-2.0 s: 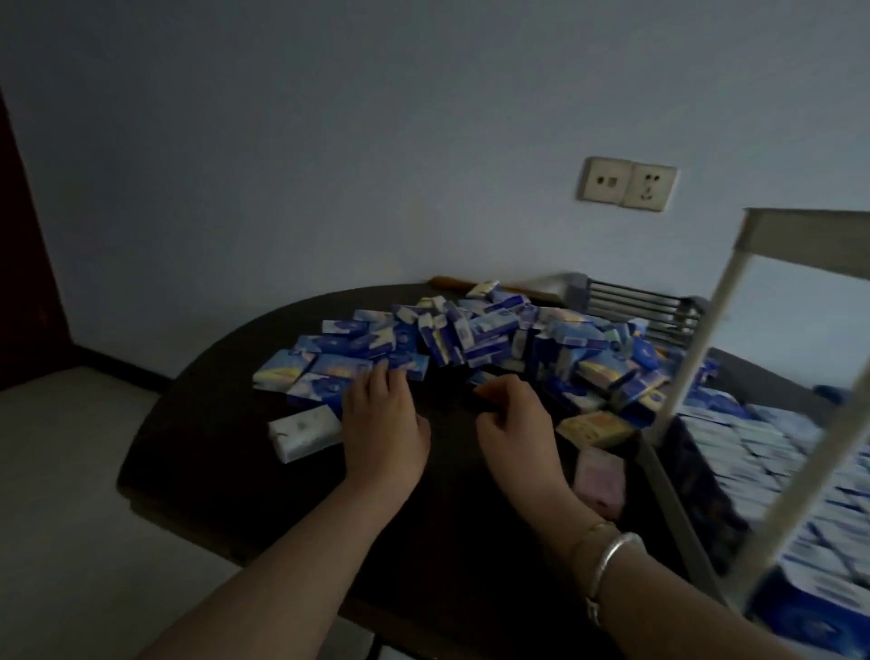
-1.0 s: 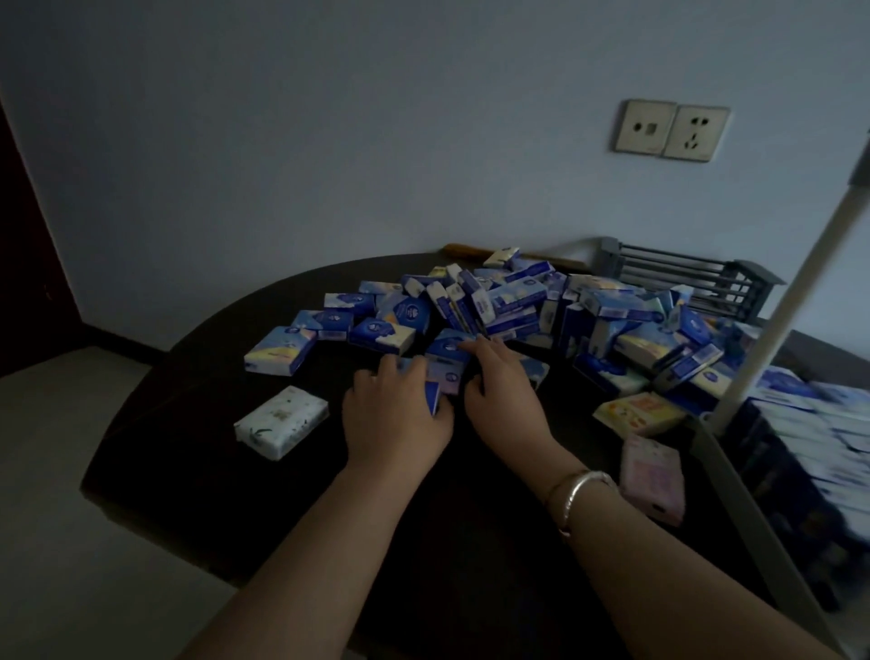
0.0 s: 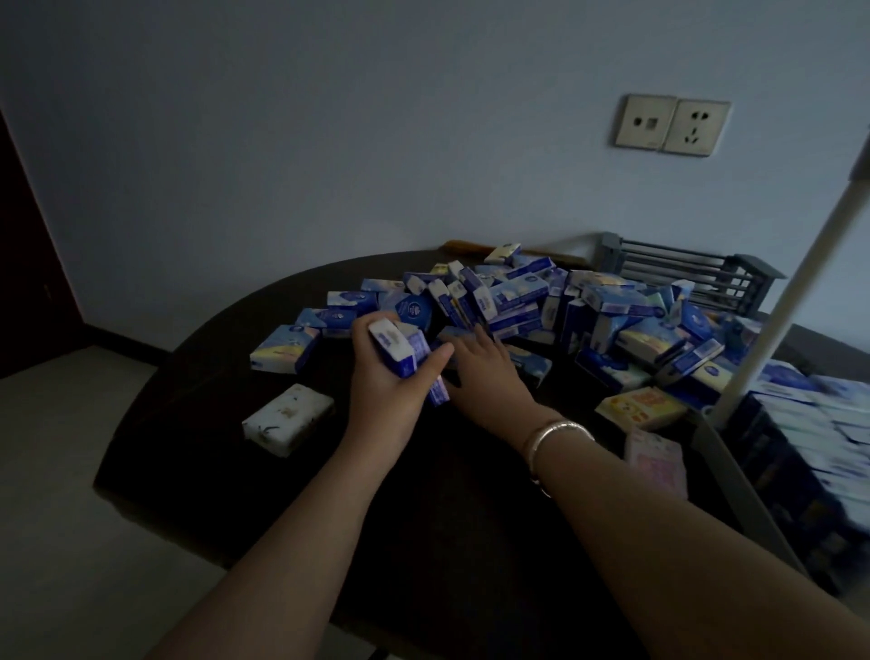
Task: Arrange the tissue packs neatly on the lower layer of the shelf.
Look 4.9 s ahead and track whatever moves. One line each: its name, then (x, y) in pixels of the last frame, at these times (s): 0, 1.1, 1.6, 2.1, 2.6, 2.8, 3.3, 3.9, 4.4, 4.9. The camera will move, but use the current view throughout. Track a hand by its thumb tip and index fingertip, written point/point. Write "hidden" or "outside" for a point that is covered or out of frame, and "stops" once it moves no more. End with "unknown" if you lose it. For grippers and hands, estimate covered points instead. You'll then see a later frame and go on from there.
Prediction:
bunch of blue tissue packs: (405, 354) outside outside outside outside outside outside stops
bunch of blue tissue packs: hidden hidden hidden hidden hidden hidden hidden hidden (437, 293) (457, 304)
left hand: (446, 349)/(400, 317) outside outside outside outside outside outside (516, 386)/(526, 363) (442, 313)/(435, 288) (454, 284)/(436, 289)

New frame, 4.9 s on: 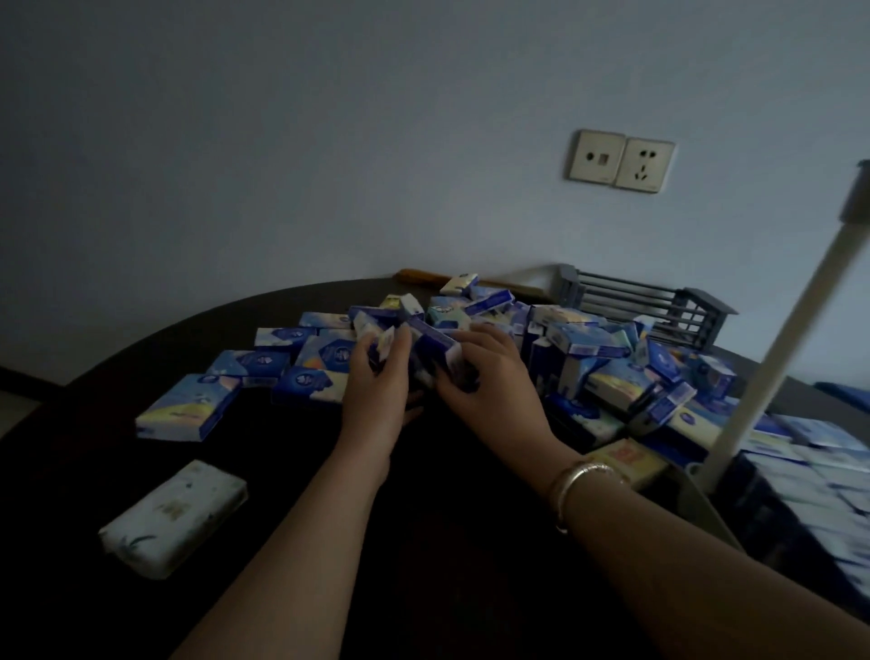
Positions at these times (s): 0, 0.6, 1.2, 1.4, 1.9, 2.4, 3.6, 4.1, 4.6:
bunch of blue tissue packs: (411, 348) (438, 393) (448, 416) (492, 420) hidden hidden outside outside hidden
left hand: (406, 325)/(386, 329) (474, 355)/(468, 352) (461, 352)/(461, 353) (502, 347)/(496, 342) unknown
right hand: (433, 369)/(440, 360) (496, 326)/(491, 306) (553, 332)/(554, 323) (556, 339)/(550, 344) unknown

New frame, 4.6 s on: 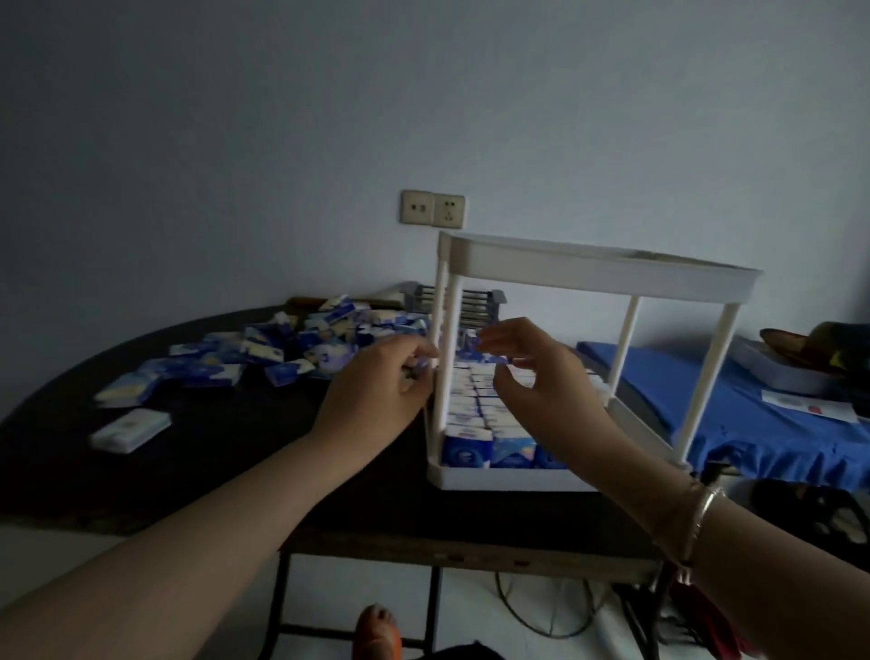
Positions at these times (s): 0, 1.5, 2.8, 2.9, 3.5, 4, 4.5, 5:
bunch of blue tissue packs: hidden (289, 347) (272, 363) (270, 362) (292, 359) (538, 368) (645, 382) (604, 398)
left hand: (432, 371)/(441, 353) (273, 342)/(265, 333) (281, 344)/(277, 342) (278, 341)/(273, 339) (292, 333)/(320, 337) (515, 326)/(567, 365) (581, 388)/(561, 362) (579, 404)/(564, 380)
right hand: (497, 367)/(476, 338) (300, 343)/(312, 335) (346, 362)/(355, 342) (339, 360)/(352, 340) (298, 362)/(309, 332) (512, 409)/(534, 335) (643, 410)/(639, 351) (607, 430)/(591, 371)

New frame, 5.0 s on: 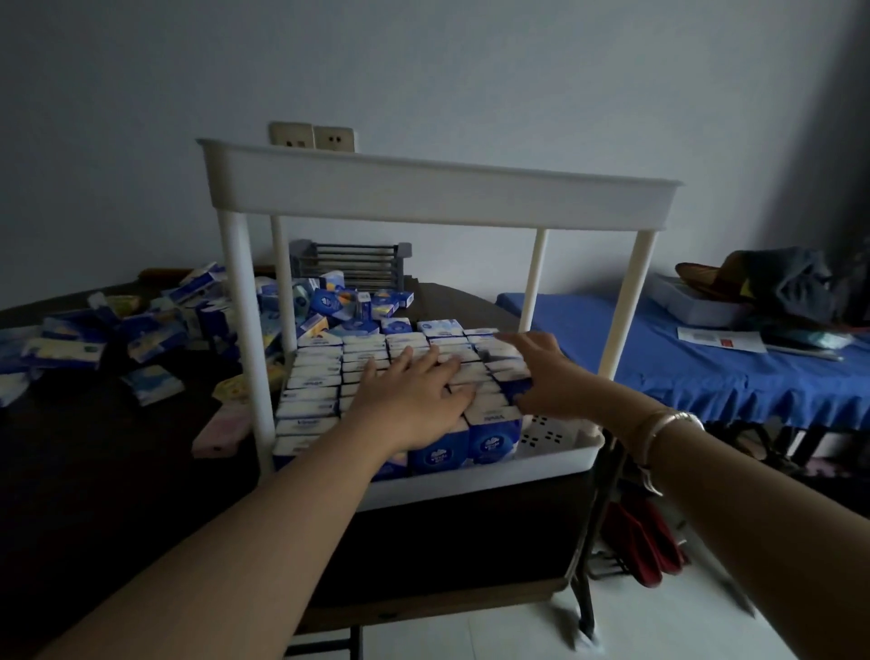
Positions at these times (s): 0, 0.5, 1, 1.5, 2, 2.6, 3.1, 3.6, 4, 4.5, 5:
bunch of blue and yellow tissue packs: outside outside outside outside outside (16, 393) outside outside outside outside (134, 400)
left hand: (476, 380)/(462, 348) (473, 380)/(461, 349) (464, 360)/(463, 348) (198, 374)/(224, 385) (38, 402)/(50, 376) (22, 393)/outside outside outside outside (1, 352)/outside (55, 404)/(92, 303)
right hand: (515, 405)/(494, 332) (496, 411)/(501, 366) (537, 395)/(531, 346) (304, 377)/(255, 349) (111, 382)/(110, 352) (56, 381)/(51, 328) (27, 369)/(50, 349) (24, 336)/outside (143, 352)/(146, 323) (68, 345)/(79, 344) (110, 363)/(129, 387)

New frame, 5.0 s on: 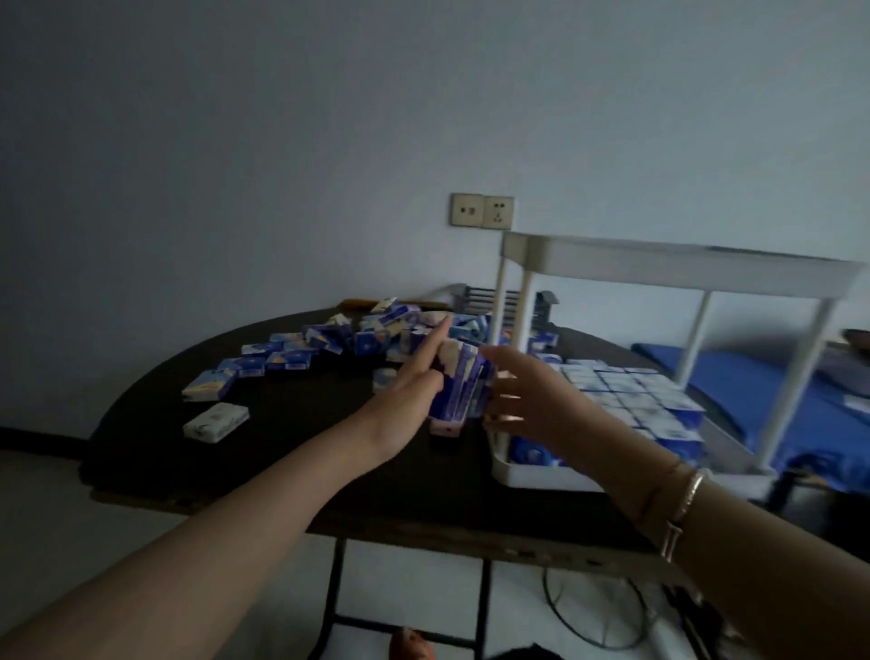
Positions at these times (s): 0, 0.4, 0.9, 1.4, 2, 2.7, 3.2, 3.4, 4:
bunch of blue and yellow tissue packs: (459, 380) (668, 400) (728, 425) (712, 444) stops
bunch of blue tissue packs: hidden hidden hidden hidden hidden (288, 357) (288, 357) (289, 356) (319, 369)
left hand: (443, 373)/(462, 320) (691, 417)/(649, 306) (687, 450)/(664, 402) (677, 452)/(668, 404) (671, 419)/(656, 374) (327, 407)/(343, 390) (316, 375)/(296, 341) (327, 369)/(303, 343) (335, 378)/(319, 351)
right hand: (474, 354)/(469, 370) (665, 401)/(663, 380) (721, 453)/(734, 397) (720, 453)/(721, 425) (731, 439)/(711, 385) (385, 398)/(378, 366) (362, 362)/(363, 339) (378, 354)/(380, 334) (408, 353)/(422, 325)

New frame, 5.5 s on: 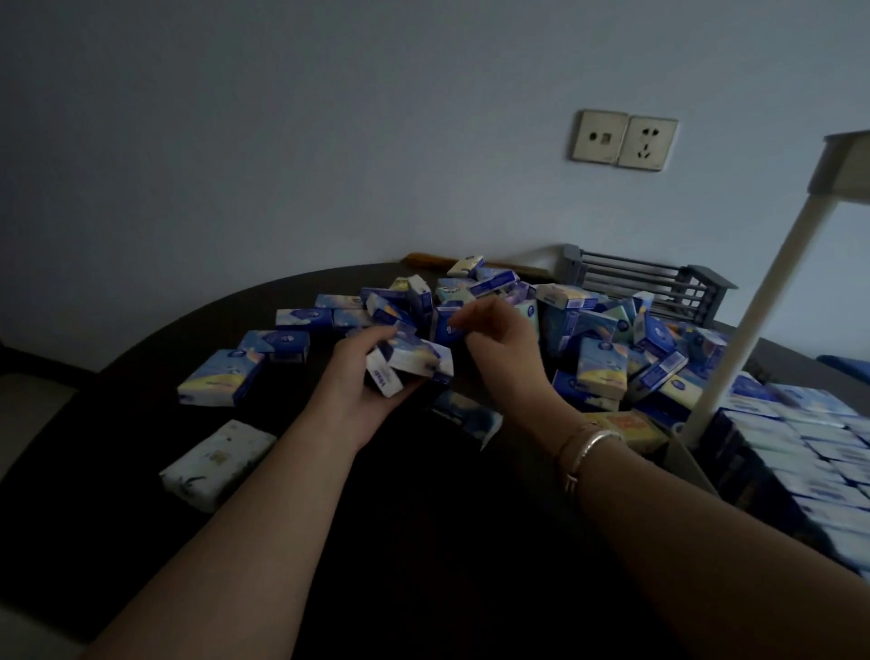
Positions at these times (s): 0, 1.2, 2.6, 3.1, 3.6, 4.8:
bunch of blue tissue packs: (404, 363) outside outside outside outside outside
left hand: (401, 332)/(413, 331) outside outside outside outside outside
right hand: (471, 345)/(454, 322) outside outside outside outside outside

